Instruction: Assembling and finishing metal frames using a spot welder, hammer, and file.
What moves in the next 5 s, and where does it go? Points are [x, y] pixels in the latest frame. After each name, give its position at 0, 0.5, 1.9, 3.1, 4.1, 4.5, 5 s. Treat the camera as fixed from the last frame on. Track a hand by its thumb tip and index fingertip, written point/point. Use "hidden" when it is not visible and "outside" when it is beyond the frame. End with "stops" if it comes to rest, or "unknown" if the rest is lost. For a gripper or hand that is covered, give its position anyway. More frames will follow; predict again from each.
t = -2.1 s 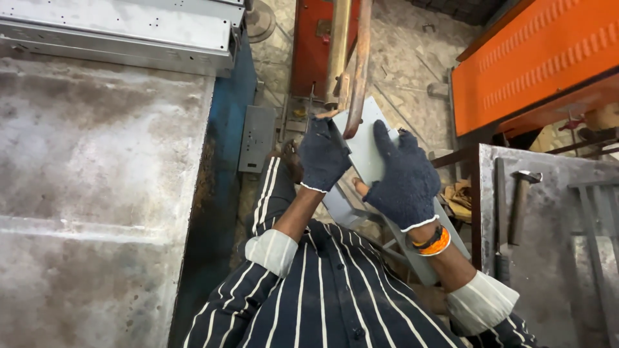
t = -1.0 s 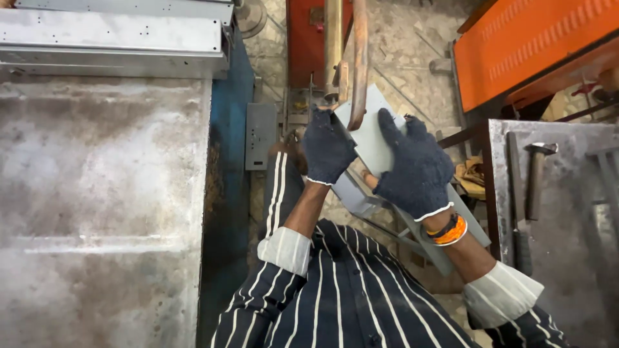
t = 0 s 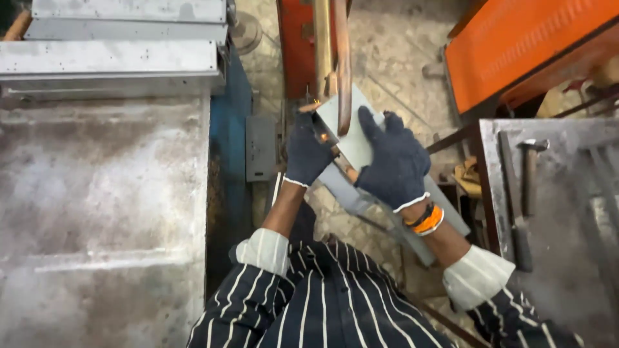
grey sheet-metal frame: [387, 179] [403, 167] [402, 168] [385, 193] [363, 237] [350, 216] [348, 199]
small flat metal strip: [336, 144] [338, 146] [337, 145] hidden [296, 160] [250, 145] [268, 113]
left hand: [339, 143]/[320, 108] [357, 153]/[325, 126] [359, 152]/[310, 111] [347, 157]/[329, 118] [297, 193]/[297, 176] [244, 158]/[249, 164] [255, 126]/[260, 136]
right hand: [346, 169]/[362, 112] [373, 171]/[367, 118] [370, 174]/[368, 120] [357, 190]/[373, 136] [332, 236]/[338, 182] [340, 251]/[362, 185] [404, 237]/[444, 167]

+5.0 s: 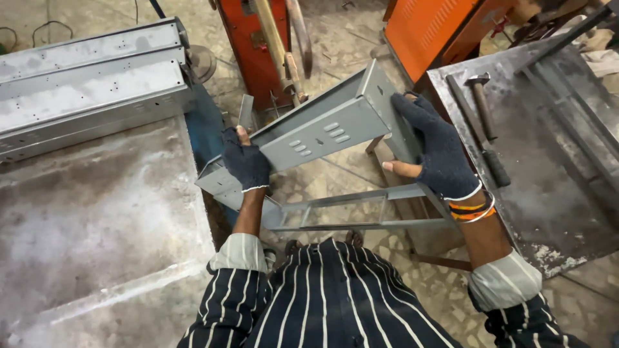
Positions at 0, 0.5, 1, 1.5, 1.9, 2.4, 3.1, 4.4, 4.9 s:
grey sheet-metal frame: [334, 159] [310, 170] [291, 169] [296, 190] [280, 191] [296, 211] [307, 192] [293, 149] [297, 147]
small flat metal strip: [246, 112] [284, 115] [343, 163] [336, 137] [194, 130] [271, 158] [286, 132] [286, 121] [365, 85]
left hand: [238, 125]/[244, 135] [284, 135]/[284, 146] [333, 157]/[330, 141] [329, 165]/[323, 148] [185, 147]/[188, 147] [263, 170]/[271, 180] [274, 142]/[283, 158] [278, 128]/[282, 134] [292, 112]/[266, 90]
right hand: [386, 169]/[398, 99] [401, 144]/[417, 110] [341, 176]/[348, 163] [327, 191]/[324, 183] [335, 192]/[343, 180] [344, 189]/[342, 174] [349, 147]/[348, 117] [316, 130]/[328, 106] [360, 85]/[358, 83]

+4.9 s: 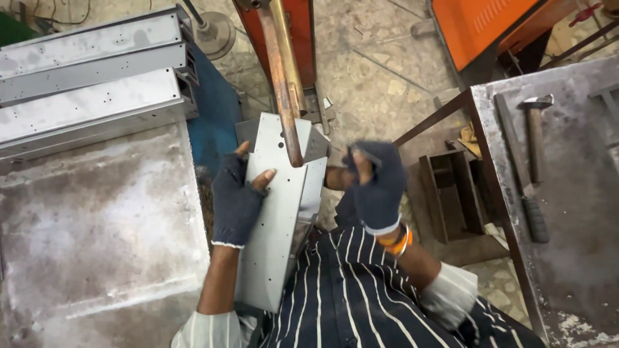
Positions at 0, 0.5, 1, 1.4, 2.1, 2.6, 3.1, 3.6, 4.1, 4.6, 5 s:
grey sheet-metal frame: [276, 213] [278, 213] [275, 213] [274, 214] [268, 222] [269, 226] [272, 230] [271, 227] [270, 226] [276, 220] [281, 219]
small flat metal strip: [360, 155] [325, 128] hidden hidden hidden hidden hidden hidden hidden hidden hidden
left hand: [273, 171]/[246, 141] [276, 171]/[259, 146] [275, 169]/[257, 145] [271, 171]/[257, 147] [269, 176]/[258, 151] [272, 183]/[258, 159] [273, 184]/[261, 158] [275, 181]/[263, 155] [274, 185]/[264, 158] [278, 174]/[265, 150] [281, 169]/[260, 144]
right hand: [353, 154]/[351, 150] [332, 131]/[326, 123] [312, 121]/[297, 118] [315, 132]/[302, 118] [316, 142]/[311, 126] [317, 144]/[311, 134] [296, 178]/[313, 139] [299, 174]/[317, 137] [298, 180]/[317, 143] [307, 166]/[318, 127] [331, 142]/[324, 119]

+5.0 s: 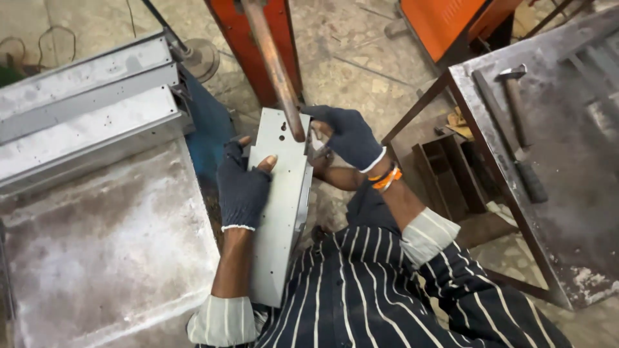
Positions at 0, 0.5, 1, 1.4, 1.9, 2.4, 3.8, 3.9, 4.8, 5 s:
grey sheet-metal frame: [279, 206] [278, 211] [289, 202] [288, 200] [311, 204] [308, 205] [297, 206] stops
hammer with wooden handle: [516, 104] [516, 104] [516, 104] [508, 98] [448, 130] [351, 165] [327, 159] [325, 168] [328, 154] [323, 162]
small flat metal strip: hidden [406, 114] [473, 106] [476, 110] stops
left hand: [273, 158]/[250, 139] [265, 164]/[252, 144] [269, 165]/[253, 149] [265, 166]/[247, 156] [281, 161]/[259, 146] [284, 162]/[262, 144] [276, 163]/[258, 146] [275, 165]/[257, 148] [275, 160]/[245, 153] [275, 160]/[247, 152]
right hand: [314, 128]/[305, 108] [406, 121]/[402, 116] [467, 116]/[461, 118] [489, 118]/[499, 116] [420, 128]/[419, 137] [326, 151]/[326, 150] [321, 151]/[323, 140] [318, 163]/[323, 137] [322, 148]/[325, 143] [315, 156]/[321, 138]

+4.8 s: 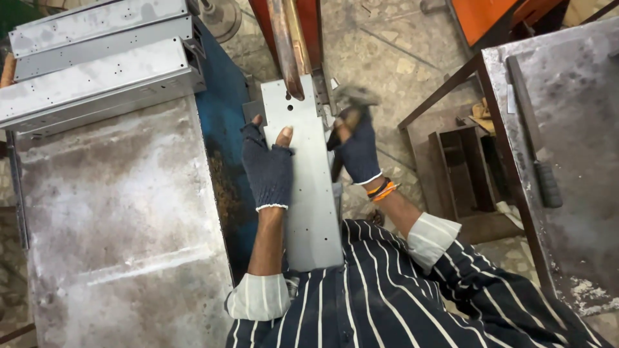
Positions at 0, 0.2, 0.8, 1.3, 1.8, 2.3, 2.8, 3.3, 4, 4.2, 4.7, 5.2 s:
hammer with wooden handle: [345, 128] [340, 135] [352, 129] [351, 133] [343, 138] [351, 115] [355, 125] [342, 142] [343, 133] [354, 127] [353, 129] [350, 129]
left hand: [288, 128]/[257, 117] [288, 128]/[260, 116] [289, 128]/[260, 117] [291, 127]/[264, 114] [290, 127]/[262, 114] [291, 128]/[275, 109] [289, 127]/[272, 106] [292, 125]/[264, 105] stops
right hand: [338, 122]/[342, 117] [330, 130]/[339, 111] [339, 124]/[344, 113] [339, 128]/[347, 106] [332, 134]/[339, 114] [341, 109]/[345, 90] [343, 122]/[347, 99] [334, 138]/[346, 113] [330, 129]/[335, 121] [341, 123]/[344, 123] [339, 126]/[344, 125] [336, 127]/[352, 107]

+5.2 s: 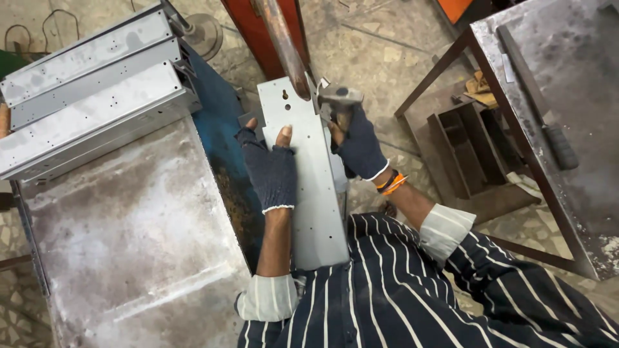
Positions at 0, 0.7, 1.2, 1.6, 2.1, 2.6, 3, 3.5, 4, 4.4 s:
grey sheet-metal frame: [309, 176] [301, 171] [291, 173] [286, 173] [297, 175] [297, 172] [292, 182] [285, 185] [280, 185] [256, 174]
hammer with wooden handle: [344, 126] [406, 120] [527, 60] [533, 61] stops
left hand: [286, 128]/[256, 120] [282, 123]/[269, 107] [264, 134]/[244, 127] [259, 141]/[235, 135] [266, 130]/[242, 123] [276, 127]/[261, 110] [273, 132]/[264, 118] [269, 132]/[264, 123] [270, 137]/[266, 127] [267, 121]/[264, 119]
right hand: [331, 125]/[343, 103] [392, 106]/[392, 104] [514, 73]/[526, 45] [487, 83]/[491, 79] [442, 85]/[446, 70] [346, 84]/[340, 79] [318, 91]/[311, 85] [320, 101]/[317, 95] [327, 120]/[324, 107] [327, 145]/[321, 123]

